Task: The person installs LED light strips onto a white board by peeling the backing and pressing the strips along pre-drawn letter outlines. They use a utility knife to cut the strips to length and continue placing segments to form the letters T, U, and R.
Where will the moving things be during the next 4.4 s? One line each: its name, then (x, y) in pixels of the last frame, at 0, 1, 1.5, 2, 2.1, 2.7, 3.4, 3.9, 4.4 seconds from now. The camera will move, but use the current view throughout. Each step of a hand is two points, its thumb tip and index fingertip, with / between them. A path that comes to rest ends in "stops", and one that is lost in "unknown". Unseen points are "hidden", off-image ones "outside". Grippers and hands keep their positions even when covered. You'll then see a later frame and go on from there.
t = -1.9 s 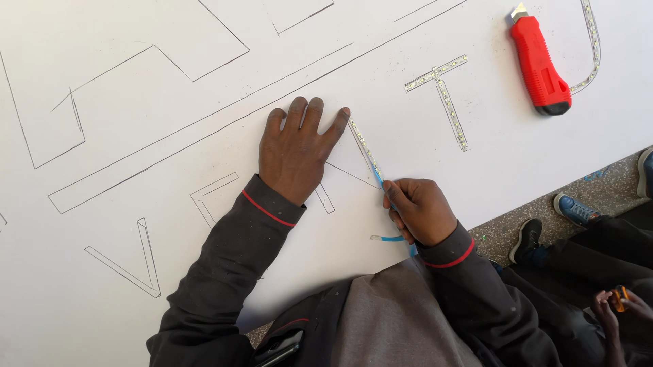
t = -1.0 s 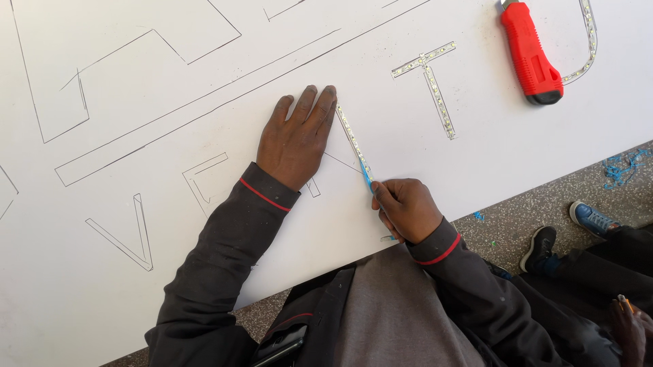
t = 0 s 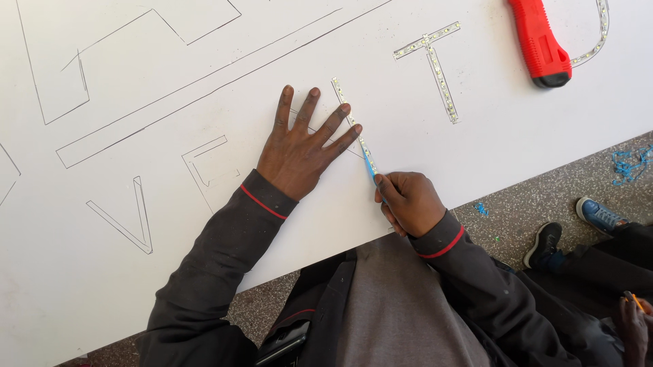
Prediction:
white LED strip: (366, 153) (366, 158) (362, 169) (364, 161) (363, 161) (362, 159) (361, 159) (359, 156) (359, 153)
blue backing tape: (369, 169) (379, 201) (372, 224) (357, 185) (356, 182) (338, 182) (361, 239) (340, 169) (341, 166)
left hand: (318, 154)/(357, 130) (338, 170)/(356, 141) (365, 185)/(374, 175) (364, 176)/(360, 176) (364, 178)/(358, 175) (348, 170)/(346, 168) (358, 169)/(352, 163) (351, 162)/(344, 156) (353, 160)/(347, 153)
right hand: (378, 178)/(377, 205) (388, 226)/(391, 250) (380, 239)/(372, 248) (366, 149)/(358, 152) (363, 153)/(357, 156) (368, 154)/(365, 155) (376, 157)/(364, 155) (382, 170)/(366, 160) (381, 172)/(363, 160)

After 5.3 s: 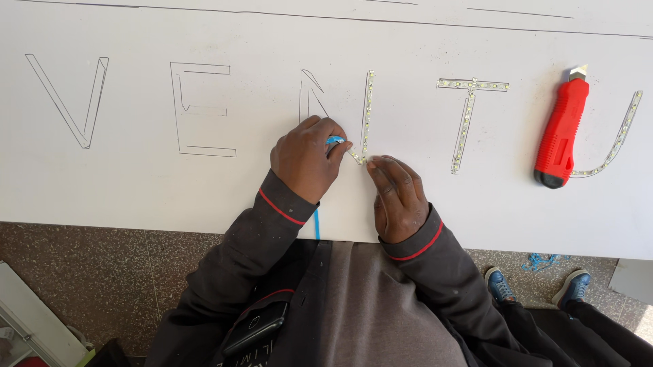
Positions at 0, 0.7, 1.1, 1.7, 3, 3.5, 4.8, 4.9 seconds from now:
white LED strip: (362, 160) (359, 152) (353, 152) (348, 149) (355, 150) (350, 149) (348, 146) (347, 145)
blue backing tape: (316, 219) (314, 220) (304, 200) (286, 158) (297, 184) (294, 187) stops
left hand: (344, 144)/(341, 138) (343, 141)/(339, 136) (335, 126)/(333, 125) (304, 74)/(292, 75) (343, 119)/(341, 118) (334, 122)/(329, 116) stops
right hand: (379, 186)/(367, 164) (364, 183)/(354, 167) (364, 183)/(357, 168) (365, 188)/(354, 166) (362, 192)/(356, 172) (363, 189)/(354, 170) (363, 181)/(354, 164) (361, 178)/(354, 164)

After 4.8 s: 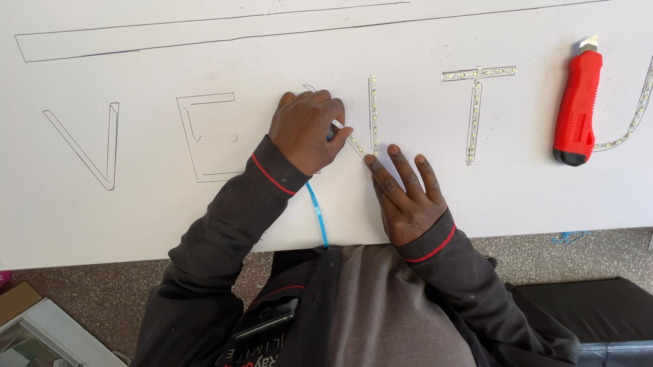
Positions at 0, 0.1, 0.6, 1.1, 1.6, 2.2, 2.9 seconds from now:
white LED strip: (362, 153) (361, 152) (359, 148) (357, 144) (339, 125) (324, 110) (311, 92)
blue backing tape: (315, 206) (315, 205) (310, 187) (307, 167) (306, 168) (303, 166) (293, 158)
left hand: (343, 128)/(337, 128) (344, 128)/(338, 126) (323, 118)/(319, 114) (314, 95)/(312, 94) (308, 90)/(306, 90) (302, 88)/(301, 86) (273, 78)/(275, 72)
right hand: (383, 186)/(371, 171) (381, 184)/(371, 170) (375, 178)/(374, 172) (372, 173)/(357, 153) (362, 157)/(345, 127) (327, 158)/(332, 116) (314, 145)/(317, 98)

